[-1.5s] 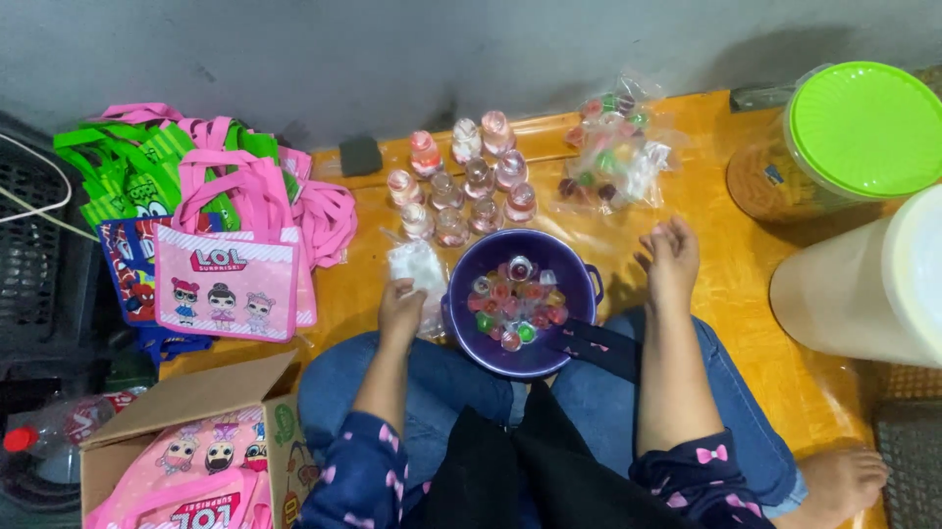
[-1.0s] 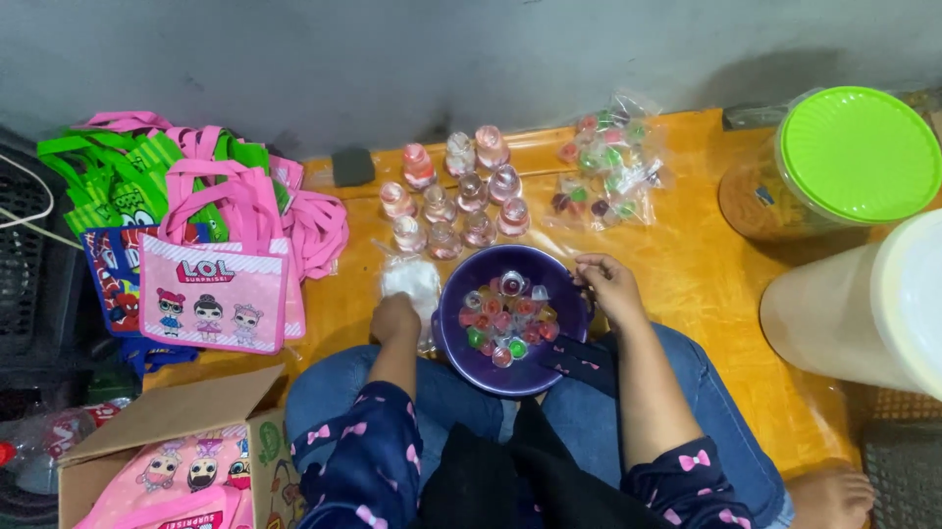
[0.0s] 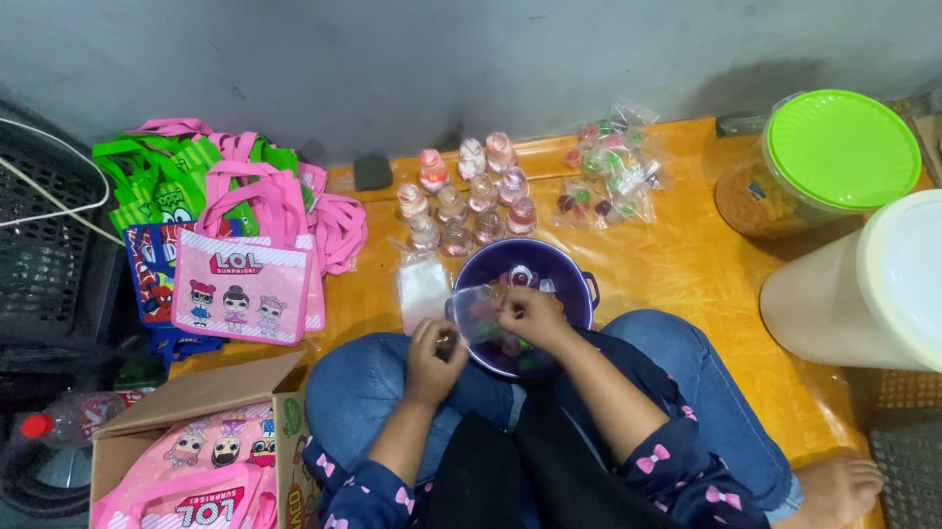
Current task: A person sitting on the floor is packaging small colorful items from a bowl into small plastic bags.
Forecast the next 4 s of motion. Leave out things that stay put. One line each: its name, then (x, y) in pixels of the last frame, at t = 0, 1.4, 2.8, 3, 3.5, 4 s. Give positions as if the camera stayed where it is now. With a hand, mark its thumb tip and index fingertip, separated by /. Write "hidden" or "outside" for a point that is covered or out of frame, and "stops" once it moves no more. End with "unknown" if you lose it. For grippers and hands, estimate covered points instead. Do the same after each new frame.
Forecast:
small clear zip bag: (475, 313) (474, 355) (457, 342) stops
left hand: (469, 343)/(458, 329) (486, 369)/(483, 342) (464, 335)/(464, 308) (469, 340)/(468, 307) (474, 344)/(474, 315) (468, 338)/(468, 311)
right hand: (501, 323)/(506, 322) (488, 357)/(482, 355) (512, 363)/(520, 354) (512, 338)/(516, 329) (504, 310)/(505, 305) (507, 324)/(506, 319)

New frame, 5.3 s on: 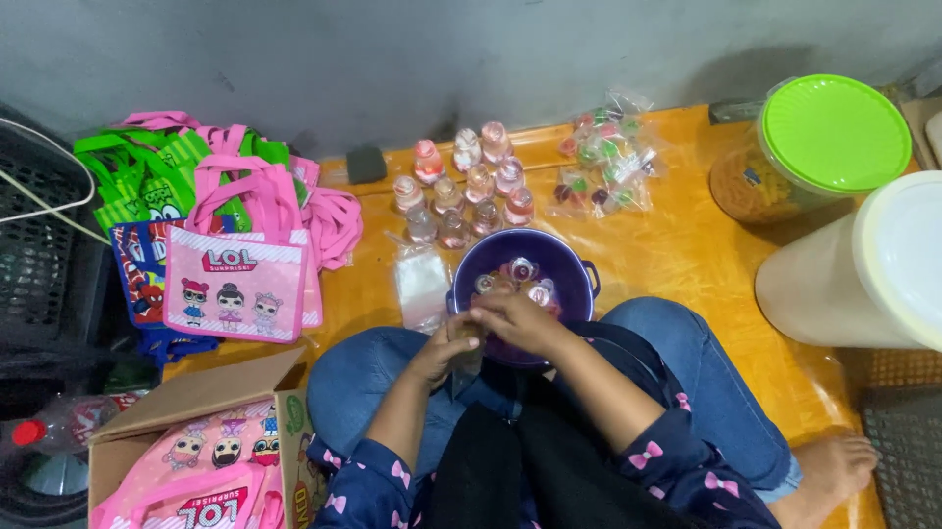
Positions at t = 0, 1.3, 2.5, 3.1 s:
small clear zip bag: (467, 350) (472, 329) (479, 325) (481, 330)
left hand: (478, 345)/(475, 313) (456, 311)/(455, 308) (466, 318)/(465, 311) (477, 323)/(479, 319)
right hand: (474, 313)/(473, 317) (495, 321)/(497, 313) (501, 314)/(502, 306) (481, 321)/(483, 314)

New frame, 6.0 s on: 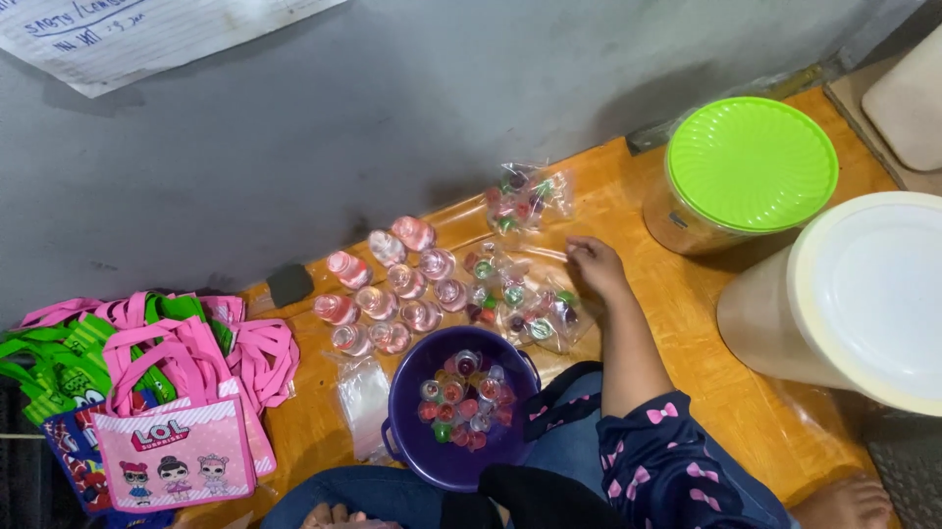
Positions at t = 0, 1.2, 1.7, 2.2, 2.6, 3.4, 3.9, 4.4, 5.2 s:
small clear zip bag: hidden hidden hidden outside outside (377, 449) hidden hidden hidden
clear packet of green, purple and red jellies: (484, 304) (484, 304) (485, 258) stops
right hand: (563, 253)/(563, 243) (507, 295)/(503, 290) (491, 290)/(483, 276) (524, 308)/(522, 311) (494, 334)/(492, 298) (571, 316)/(575, 313) (542, 341)/(543, 331) (540, 344)/(541, 335) (532, 344)/(534, 337)

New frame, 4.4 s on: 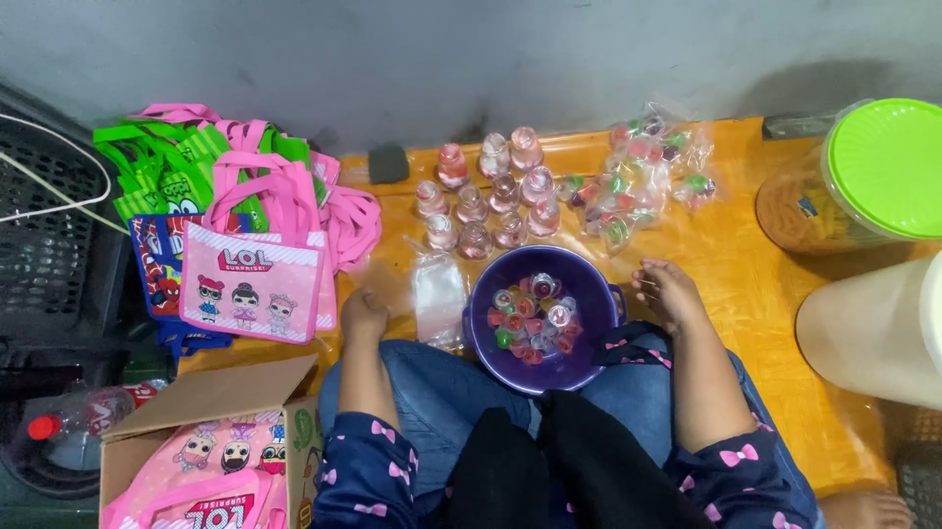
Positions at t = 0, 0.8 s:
left hand: (380, 304)/(371, 292) (422, 301)/(403, 286)

